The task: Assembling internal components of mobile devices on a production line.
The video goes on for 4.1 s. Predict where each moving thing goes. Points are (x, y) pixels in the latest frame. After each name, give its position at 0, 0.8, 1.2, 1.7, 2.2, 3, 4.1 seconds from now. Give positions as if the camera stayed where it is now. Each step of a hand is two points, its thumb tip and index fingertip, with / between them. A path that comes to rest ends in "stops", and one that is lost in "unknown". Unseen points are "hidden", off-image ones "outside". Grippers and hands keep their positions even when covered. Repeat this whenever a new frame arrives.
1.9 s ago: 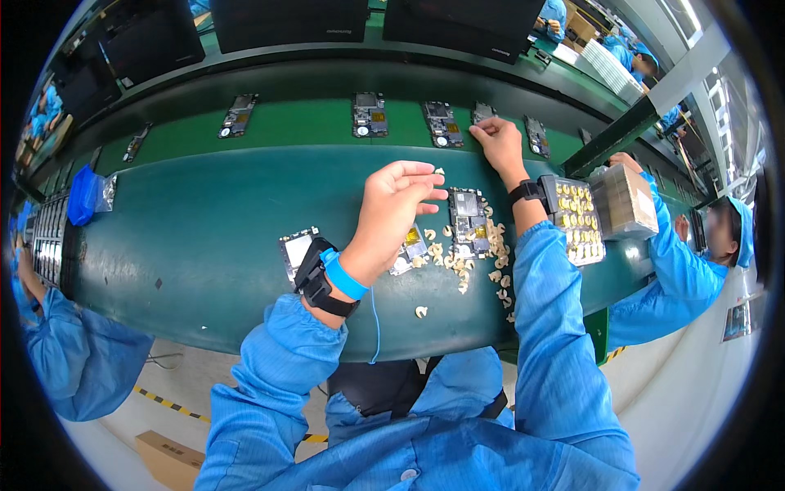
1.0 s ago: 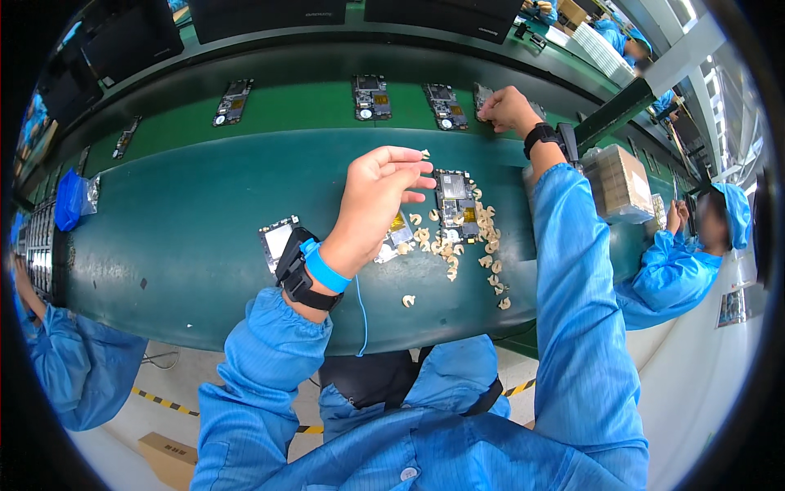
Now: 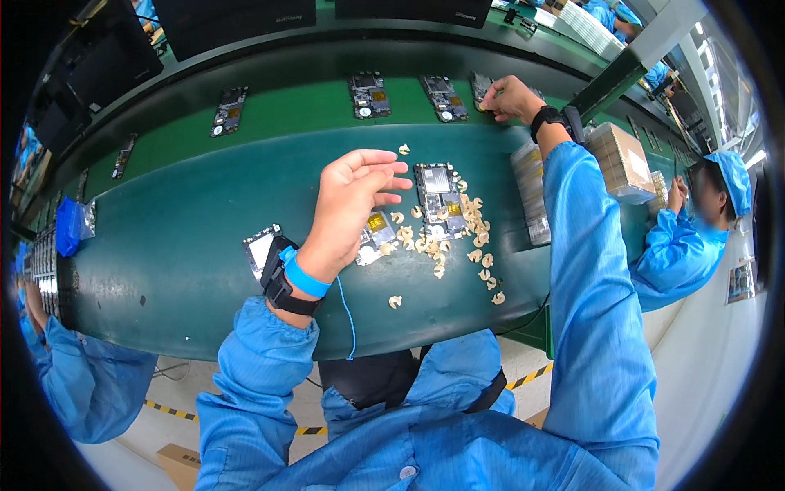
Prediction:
phone circuit board: (483, 92) (525, 99) stops
phone circuit board: (444, 98) (455, 94) (413, 97) (400, 121) (408, 125) (396, 130) (387, 135)
left hand: (389, 168)/(397, 158) (397, 170)/(404, 161) (402, 163)/(406, 159) (383, 154)/(395, 142) (385, 160)/(398, 154) (391, 162)/(390, 164) (400, 163)/(399, 159)
right hand: (481, 104)/(486, 105) (452, 103)/(476, 93) (427, 103)/(443, 92) (574, 167)/(580, 164) (577, 170)/(576, 165) (412, 164)/(403, 159) (425, 162)/(423, 163)

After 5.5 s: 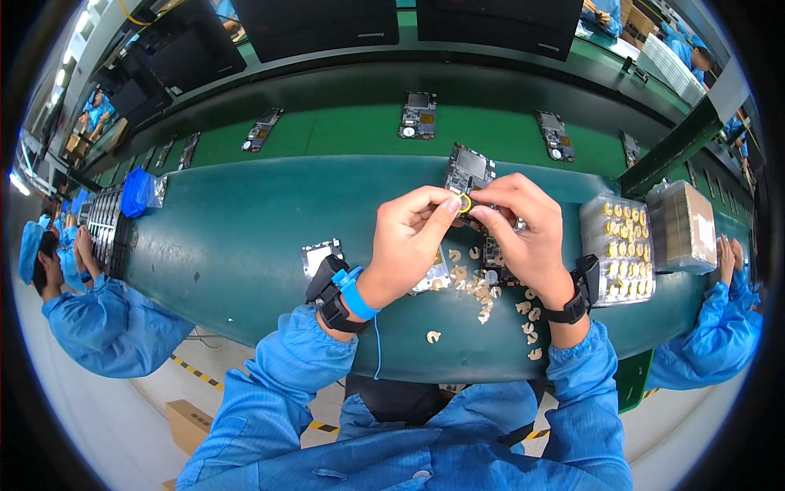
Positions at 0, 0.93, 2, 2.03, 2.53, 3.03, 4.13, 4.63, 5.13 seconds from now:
phone circuit board: (469, 178) (498, 181) (490, 186) (490, 186) (489, 185) (489, 183) (452, 165) (446, 117) (510, 122)
phone circuit board: (418, 115) (418, 115) (418, 115) (418, 115) (418, 115) (418, 115) (418, 115) (486, 115) (524, 118)
small yellow ring: (462, 204) (469, 210) (468, 211) (468, 210) (465, 212) (466, 210) hidden (436, 138) (508, 138)
left hand: (456, 202)/(464, 204) (454, 201)/(467, 182) (461, 209)/(467, 178) (461, 209)/(467, 178) (459, 209)/(467, 179) (459, 209)/(467, 181) (466, 203)/(468, 185) (458, 189)/(447, 158) (458, 204)/(462, 181)
right hand: (477, 210)/(477, 199) (478, 208)/(483, 206) (475, 209)/(485, 211) (475, 209)/(485, 211) (472, 211)/(483, 211) (474, 211)/(482, 209) (498, 196)/(520, 188) (484, 119)/(493, 102) (520, 124)/(543, 114)

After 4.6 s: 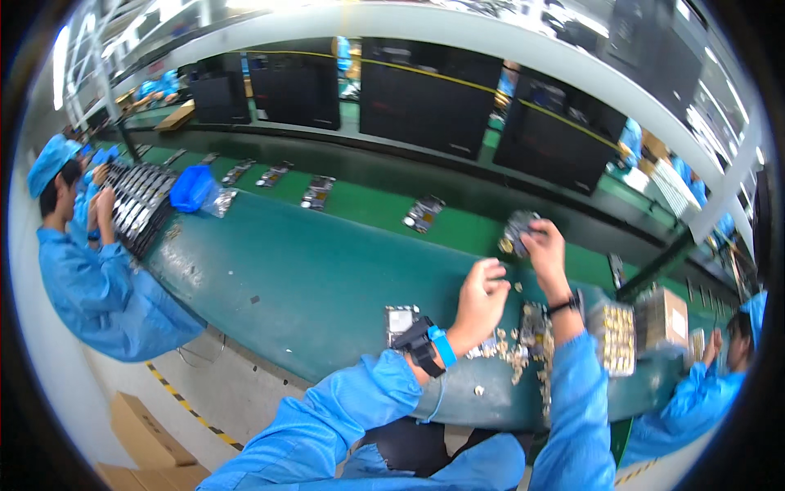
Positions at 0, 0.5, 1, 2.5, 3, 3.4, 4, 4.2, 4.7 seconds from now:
phone circuit board: (519, 234) (583, 259) stops
phone circuit board: (544, 241) (548, 237) (542, 271) (534, 268) (536, 268) (537, 272) (532, 275) (539, 276) (545, 282)
small yellow ring: (507, 247) (584, 269) stops
small yellow ring: hidden hidden hidden (517, 280) (508, 287) (511, 289) (499, 281) (510, 286) (515, 290)
left hand: (502, 284)/(497, 261) (504, 295)/(508, 279) (508, 291)/(510, 290) (514, 288)/(514, 287) (503, 288)/(503, 287) (506, 288)/(505, 286) (499, 285)/(500, 281) (504, 288)/(505, 284) (508, 291)/(510, 292)
right hand: (523, 235)/(531, 223) (541, 241)/(560, 234) (533, 265)/(539, 253) (528, 283)/(526, 274) (518, 291)/(518, 286) (515, 296)/(516, 292) (532, 303)/(533, 303) (521, 296)/(525, 291) (527, 296)/(530, 291)

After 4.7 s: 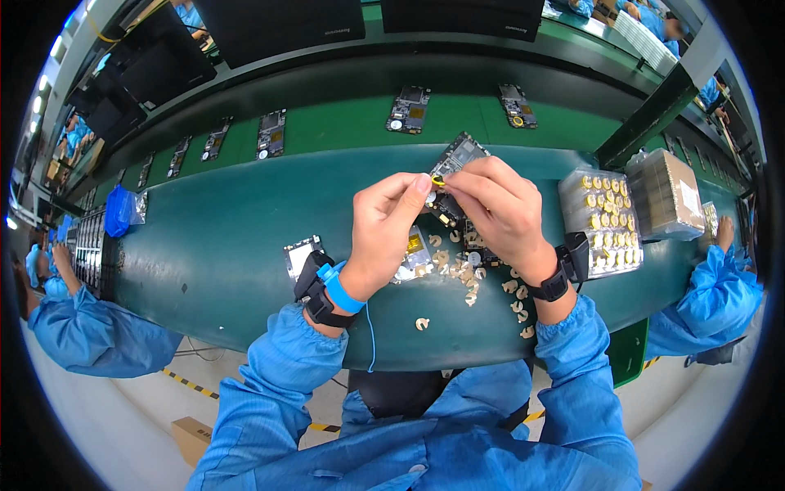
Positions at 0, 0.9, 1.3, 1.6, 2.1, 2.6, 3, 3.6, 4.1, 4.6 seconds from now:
phone circuit board: (456, 166) (450, 163) (463, 162) (462, 164) (465, 164) (468, 164) (467, 164) (464, 163) (463, 159) (445, 125)
small yellow ring: (438, 182) (456, 174) (437, 189) (437, 191) (438, 192) (439, 192) (439, 194) (433, 191) (435, 190) (429, 166)
left hand: (428, 185)/(436, 185) (418, 180)/(423, 152) (425, 181)/(435, 161) (425, 182)/(436, 162) (425, 183)/(437, 164) (436, 192)/(440, 162) (435, 191)/(439, 162) (433, 192)/(435, 159) (432, 188)/(433, 159) (421, 178)/(416, 146)

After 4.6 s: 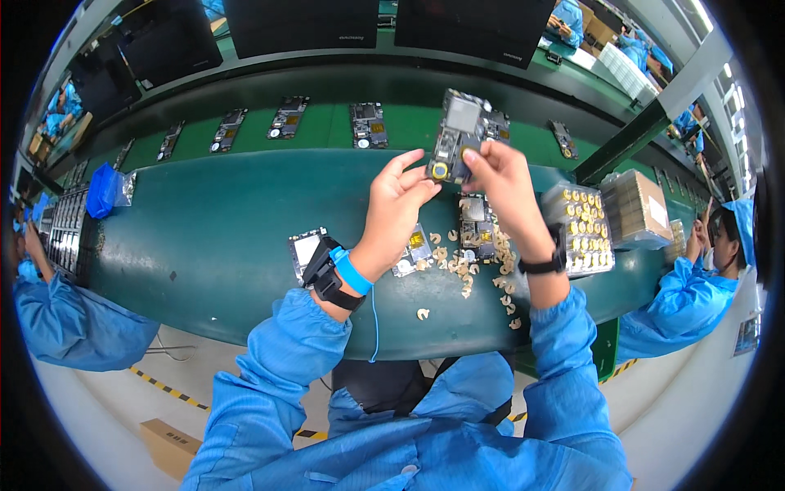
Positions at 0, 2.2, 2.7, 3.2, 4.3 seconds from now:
phone circuit board: (456, 136) (540, 146) stops
phone circuit board: (495, 128) (466, 178) (440, 144) (434, 154) (441, 160)
small yellow ring: (439, 171) (504, 136) stops
small yellow ring: hidden (517, 202) (449, 177) (444, 179) (447, 182)
left hand: (429, 181)/(424, 153) (448, 204)/(457, 198) (438, 183)/(440, 181) (438, 182)/(436, 179) (438, 184)/(444, 181)
right hand: (464, 149)/(465, 160) (524, 205)/(518, 206) (459, 188)/(460, 173) (454, 183)/(451, 179) (462, 191)/(466, 180)

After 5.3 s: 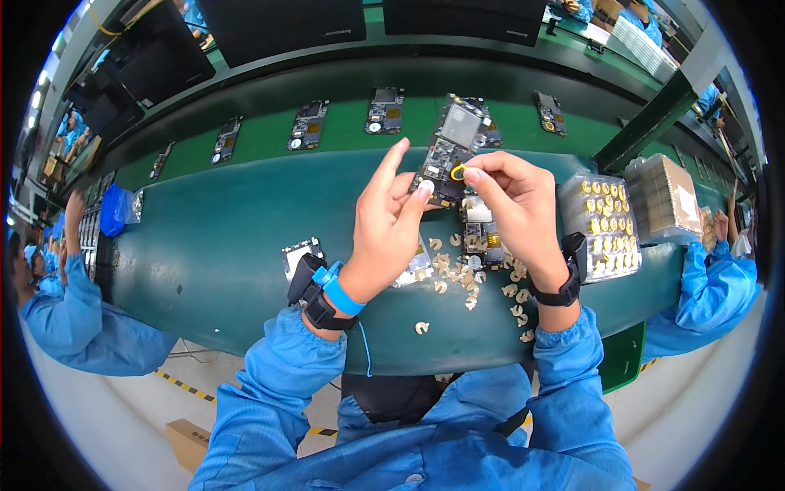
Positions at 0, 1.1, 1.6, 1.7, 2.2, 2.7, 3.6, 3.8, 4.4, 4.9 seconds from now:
phone circuit board: (449, 151) (463, 157) (462, 155) stops
small yellow ring: (459, 173) (437, 187) (437, 183) (437, 183) (433, 181) stops
left hand: (428, 187)/(425, 150) (425, 180)/(439, 158) (432, 185)/(438, 155) (433, 184)/(438, 154) (426, 180)/(436, 152) (427, 182)/(438, 151) (424, 179)/(432, 154) stops
right hand: (468, 174)/(466, 173) (447, 187)/(452, 186) (447, 185)/(453, 183) (447, 185)/(452, 181) (442, 188)/(447, 179) (445, 186)/(451, 179) (447, 192)/(445, 180) (447, 195)/(445, 183) stops

